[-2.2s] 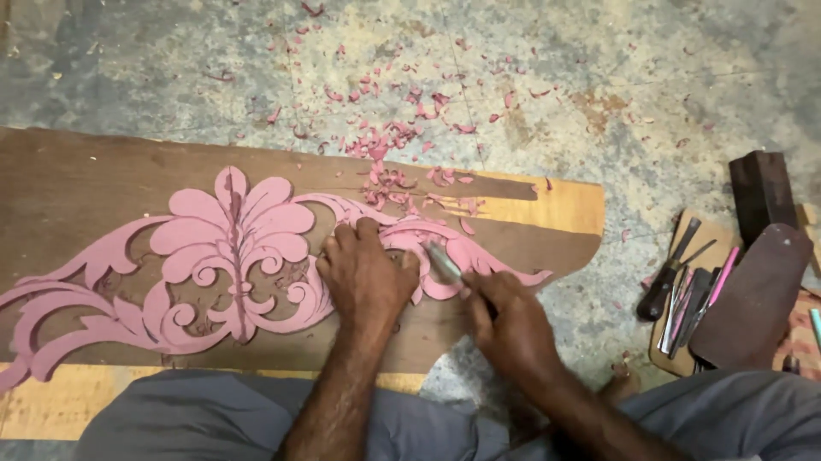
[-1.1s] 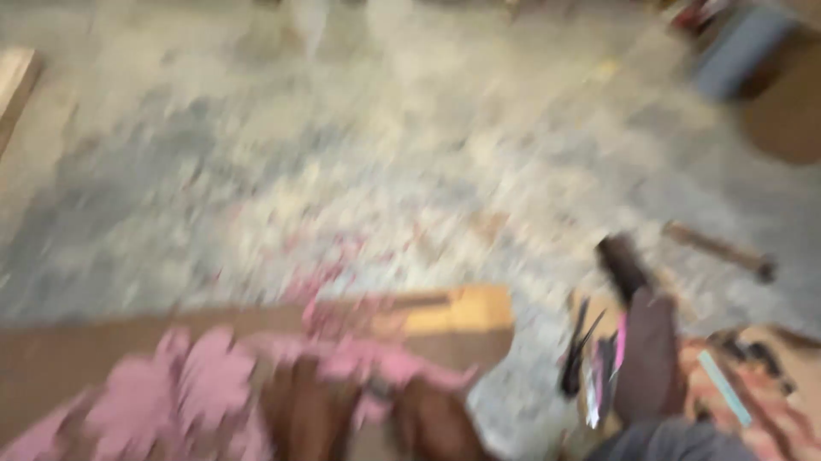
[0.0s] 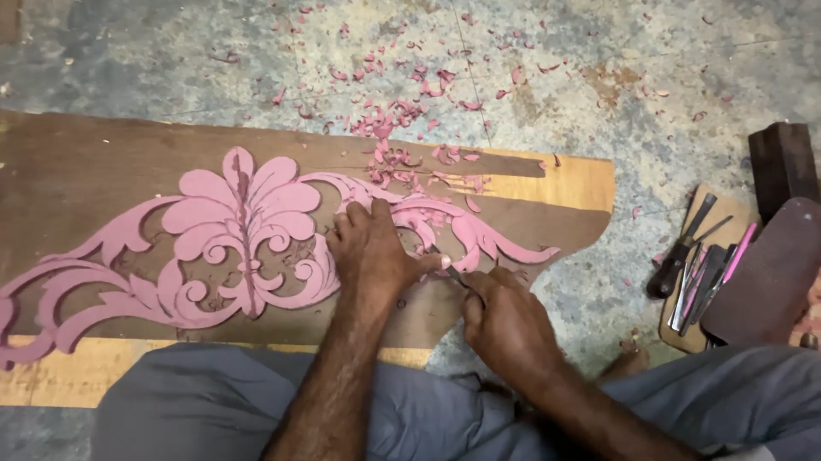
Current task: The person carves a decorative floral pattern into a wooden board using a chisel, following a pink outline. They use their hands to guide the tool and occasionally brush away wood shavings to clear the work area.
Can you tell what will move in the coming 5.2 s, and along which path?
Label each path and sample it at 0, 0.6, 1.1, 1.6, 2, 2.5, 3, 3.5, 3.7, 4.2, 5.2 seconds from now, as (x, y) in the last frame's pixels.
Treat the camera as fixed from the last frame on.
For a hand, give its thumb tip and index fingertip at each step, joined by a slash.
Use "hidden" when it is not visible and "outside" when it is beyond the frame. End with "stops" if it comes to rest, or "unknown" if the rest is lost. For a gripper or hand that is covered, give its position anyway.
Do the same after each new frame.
metal carving chisel with dark handle: (460, 279) (451, 259) (452, 271) (452, 281) (449, 269) (469, 239) (449, 279) (448, 293) (448, 289) (448, 272) (474, 260)
left hand: (440, 266)/(380, 207) (427, 248)/(378, 213) (416, 235)/(374, 210) (435, 268)/(376, 210) (433, 257)/(374, 210) (423, 243)/(377, 211) (426, 250)/(377, 205) (431, 264)/(378, 206) (430, 263)/(377, 207) (429, 252)/(375, 207) (420, 237)/(379, 208)
right hand: (472, 298)/(467, 277) (471, 276)/(463, 259) (471, 291)/(464, 268) (468, 303)/(460, 280) (464, 291)/(454, 270) (477, 259)/(472, 239) (456, 301)/(462, 297) (453, 326)/(454, 295) (455, 320)/(456, 292) (471, 305)/(457, 274) (488, 284)/(485, 260)

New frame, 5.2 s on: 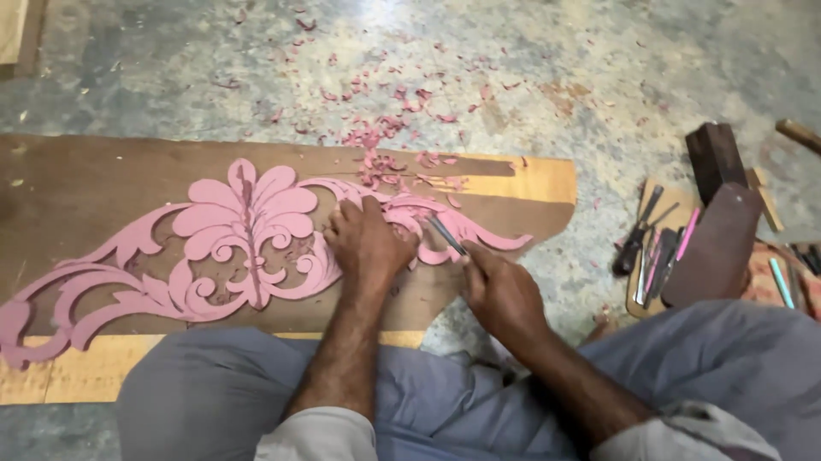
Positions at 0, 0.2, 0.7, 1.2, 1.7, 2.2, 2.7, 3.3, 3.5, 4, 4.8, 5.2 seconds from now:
metal carving chisel with dark handle: (455, 245) (456, 250) (429, 279) (429, 276) (434, 263) (429, 251) (447, 240) (447, 269) (437, 263) (461, 226) (428, 275) (427, 276)
left hand: (408, 230)/(370, 205) (400, 217)/(368, 202) (416, 255)/(369, 207) (415, 257)/(368, 209) (416, 247)/(367, 205) (410, 239)/(362, 206) (413, 235)/(368, 209) (426, 253)/(372, 205) (423, 249)/(369, 205) (415, 235)/(371, 207) (410, 256)/(366, 207) (408, 257)/(367, 207)
right hand: (468, 264)/(465, 245) (466, 270)/(463, 248) (430, 305)/(434, 270) (430, 303)/(431, 278) (449, 287)/(436, 259) (451, 269)/(434, 248) (463, 265)/(457, 244) (462, 290)/(450, 266) (456, 287)/(445, 263) (472, 255)/(469, 229) (430, 294)/(428, 275) (426, 293)/(426, 273)

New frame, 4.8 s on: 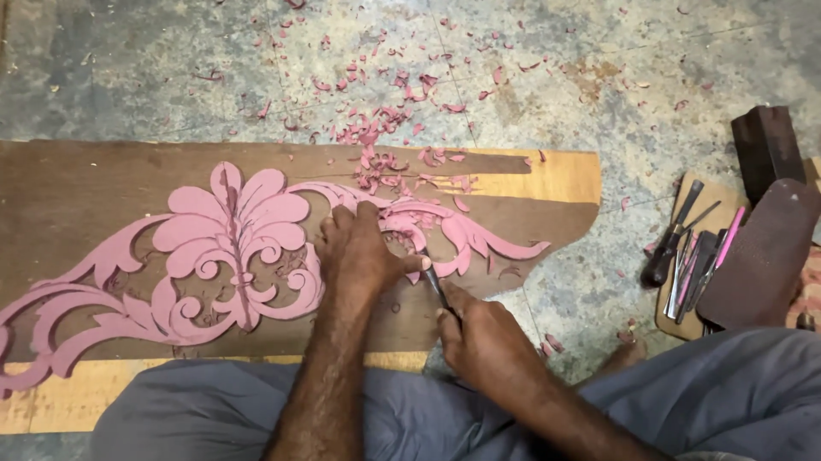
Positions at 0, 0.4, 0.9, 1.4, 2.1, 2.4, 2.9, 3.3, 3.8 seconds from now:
metal carving chisel with dark handle: (440, 292) (439, 292) (435, 279) (441, 261) (432, 287) (431, 294) (431, 297) (432, 293) (432, 276)
right hand: (443, 315)/(440, 291) (438, 314)/(438, 288) (449, 304)/(440, 275) (468, 279)/(454, 259) (440, 315)/(438, 281) (431, 329)/(435, 297) (431, 331)/(432, 300) (435, 327)/(434, 301) (447, 308)/(439, 277)

